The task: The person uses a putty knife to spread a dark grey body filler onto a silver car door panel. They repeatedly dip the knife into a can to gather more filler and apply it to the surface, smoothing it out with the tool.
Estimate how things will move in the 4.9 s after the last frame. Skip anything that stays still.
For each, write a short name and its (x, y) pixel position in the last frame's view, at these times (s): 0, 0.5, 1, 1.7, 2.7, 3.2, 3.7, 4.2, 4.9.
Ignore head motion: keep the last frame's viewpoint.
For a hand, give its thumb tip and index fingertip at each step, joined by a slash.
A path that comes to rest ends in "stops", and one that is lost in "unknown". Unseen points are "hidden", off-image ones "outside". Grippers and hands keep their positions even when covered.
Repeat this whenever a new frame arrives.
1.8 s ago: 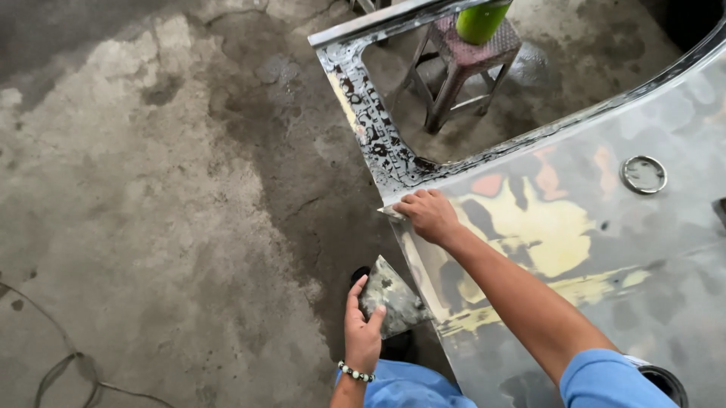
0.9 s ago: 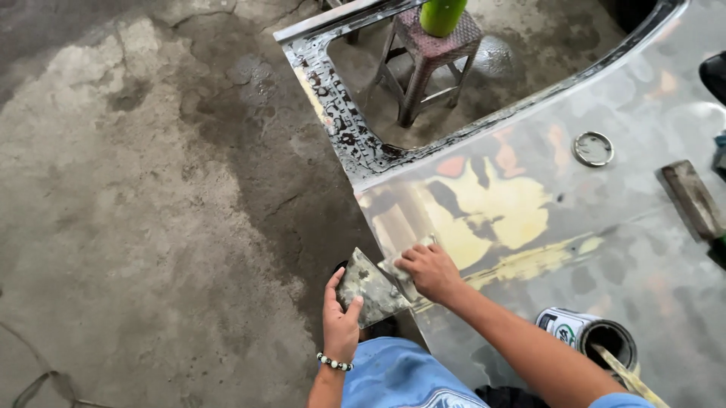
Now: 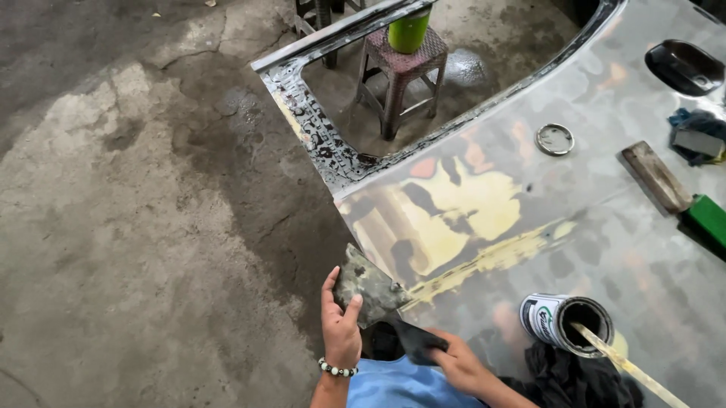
stained metal scraper blade: (368, 289) (373, 285) (379, 277) (394, 290) (517, 315) (503, 321) (506, 321) (512, 321) (514, 318)
stained metal scraper blade: (415, 339) (398, 194) (400, 213) (451, 287) (547, 356) (550, 401) (629, 372) (611, 381) (585, 364)
wooden stir stick: (630, 367) (630, 367) (630, 367) (630, 367) (630, 367) (630, 367) (624, 360) (619, 366) (602, 383)
left hand: (358, 296)/(339, 268) (365, 293)/(350, 268) (372, 283)/(359, 257) (386, 294)/(372, 266) (508, 319)/(504, 280) (491, 318)/(490, 283) (495, 316)/(497, 283) (501, 316)/(505, 283) (501, 331)/(501, 286)
right hand: (431, 345)/(422, 329) (407, 194)/(392, 190) (412, 210)/(397, 211) (454, 295)/(448, 292) (555, 353)/(556, 343) (576, 396)/(562, 382) (625, 374)/(631, 351) (597, 373)/(604, 349) (508, 374)/(525, 340)

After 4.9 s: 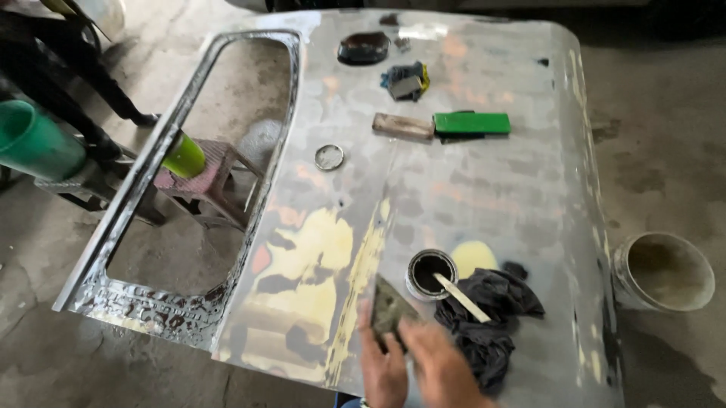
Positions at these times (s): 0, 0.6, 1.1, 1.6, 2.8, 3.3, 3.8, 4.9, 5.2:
stained metal scraper blade: (390, 312) (382, 337) (424, 300) (373, 305) hidden hidden (371, 377) (338, 378) (334, 375)
stained metal scraper blade: (452, 297) (430, 303) (440, 307) (422, 324) (357, 371) (354, 384) (377, 315) (360, 371) (354, 373)
left hand: (390, 331)/(364, 298) (363, 344)/(346, 313) (420, 294)/(414, 283) (355, 299)/(350, 284) unknown
right hand: (420, 356)/(405, 323) (434, 307)/(431, 285) (457, 285)/(437, 287) (430, 347)/(410, 326) (389, 394)/(371, 386) (388, 348)/(371, 331) (398, 343)/(387, 330) (362, 386)/(347, 365) (352, 405)/(335, 383)

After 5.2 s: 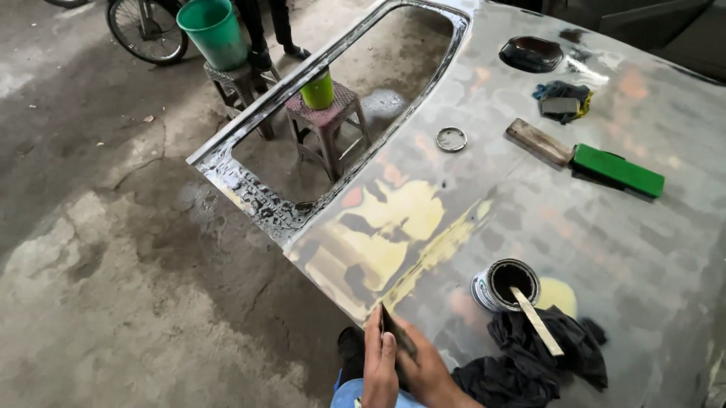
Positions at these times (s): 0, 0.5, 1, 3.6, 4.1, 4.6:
stained metal scraper blade: (385, 325) (387, 323) (360, 355) (425, 376) (427, 374) (435, 377)
stained metal scraper blade: (400, 334) (404, 330) (376, 363) hidden hidden (464, 379)
open can of filler: (506, 286) (506, 286) (506, 286) (506, 286) (560, 291) (644, 285)
wooden stir stick: (537, 321) (537, 321) (537, 321) (537, 321) (589, 329) (651, 302)
left hand: (377, 330)/(374, 305) (383, 328)/(379, 303) (353, 361)/(352, 334) (422, 364)/(447, 369) (420, 363)/(447, 368) (438, 365)/(452, 372)
right hand: (389, 358)/(381, 333) (391, 363)/(385, 326) (368, 383)/(360, 352) (503, 357)/(538, 313) (523, 307)/(573, 291) (545, 344)/(584, 321)

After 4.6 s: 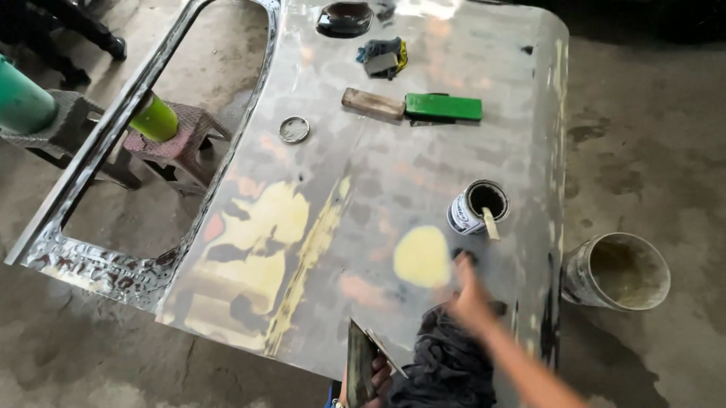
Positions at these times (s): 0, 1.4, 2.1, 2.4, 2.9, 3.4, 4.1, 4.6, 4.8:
stained metal scraper blade: (360, 363) (442, 351) (468, 326) (475, 315) (486, 288) (476, 278) (472, 267) (462, 259) (460, 251)
stained metal scraper blade: (385, 351) (520, 335) (528, 297) (532, 256) (556, 257) (556, 260) (551, 264) (564, 264) (579, 270)
wooden stir stick: (490, 223) (490, 223) (490, 223) (507, 212) (523, 211) (517, 210) (512, 219) (523, 215) (530, 215)
left hand: (360, 350)/(372, 351) (419, 351)/(422, 347) (440, 325)/(447, 328) (453, 310)/(459, 314) (462, 284)/(463, 283) (451, 275)/(448, 269) (447, 263)/(445, 257) (437, 255)/(437, 250) (430, 248)/(434, 241)
right hand: (432, 294)/(459, 258) (514, 342)/(492, 326) (507, 252)/(500, 235) (518, 214)/(513, 211) (555, 206)/(541, 204) (541, 214)/(529, 210) (533, 214)/(522, 209) (557, 209)/(540, 207) (570, 212)/(552, 209)

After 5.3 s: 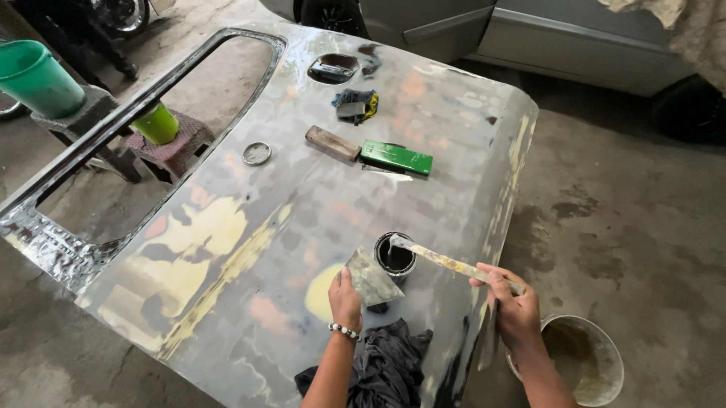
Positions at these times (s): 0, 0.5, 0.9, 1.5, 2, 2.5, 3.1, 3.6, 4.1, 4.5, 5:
stained metal scraper blade: (371, 280) (386, 268) (389, 270) (385, 267) (389, 268) (376, 272) (360, 304) (351, 327) (350, 383) (314, 390) (334, 383)
stained metal scraper blade: (490, 338) (496, 371) (501, 375) hidden hidden (455, 329) outside (396, 367) (393, 345) (343, 391) (386, 331)
wooden stir stick: (454, 264) (448, 297) (456, 297) (442, 306) (458, 294) (433, 270) (428, 217) stops
left hand: (344, 269)/(356, 267) (357, 259)/(368, 258) (359, 260)/(371, 259) (356, 258)/(369, 255) (357, 258)/(370, 257) (345, 263)/(356, 260) (332, 293)/(344, 288) (333, 332)/(338, 319) (340, 407)/(345, 384) (282, 395)/(302, 390) (296, 394)/(311, 378)
right hand: (494, 274)/(479, 267) (476, 319)/(465, 304) (492, 314)/(478, 301) (468, 340)/(458, 325) (490, 311)/(479, 299) (451, 276)/(446, 268) (446, 387)/(435, 393) (405, 353)/(399, 341) (404, 341)/(400, 325) outside/(348, 383) (390, 316)/(381, 307)

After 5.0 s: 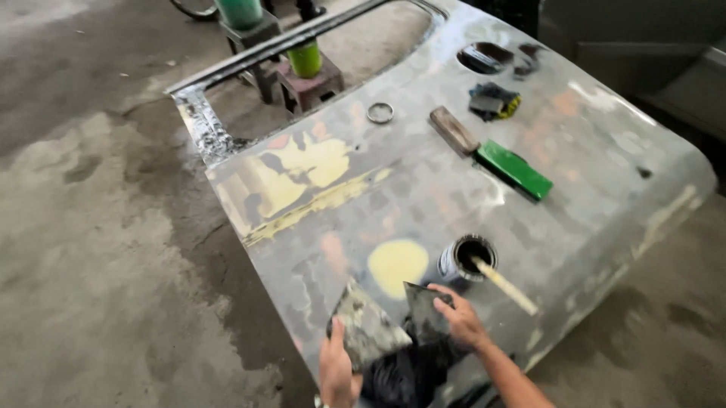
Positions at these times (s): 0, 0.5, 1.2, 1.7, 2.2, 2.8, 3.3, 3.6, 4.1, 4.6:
stained metal scraper blade: (368, 328) (384, 300) (387, 311) (362, 314) (360, 322) (379, 314) (374, 328) (365, 327) (395, 323) (380, 331)
stained metal scraper blade: (428, 312) (452, 277) (423, 275) (439, 322) (404, 371) (419, 328) (419, 285) (421, 328) (420, 320) (386, 244)
left hand: (334, 318)/(349, 314) (363, 309)/(370, 317) (357, 321)/(374, 320) (328, 327)/(344, 312) (327, 335)/(342, 318) (374, 324)/(373, 313) (363, 343)/(369, 347) (329, 339)/(349, 325) (394, 325)/(388, 313) (359, 335)/(375, 345)
right hand: (438, 300)/(432, 289) (459, 262)/(451, 259) (438, 274)/(424, 261) (447, 309)/(438, 304) (411, 349)/(400, 346) (426, 313)/(415, 301) (430, 283)/(416, 270) (430, 327)/(412, 315) (421, 311)/(410, 298) (389, 247)/(380, 240)

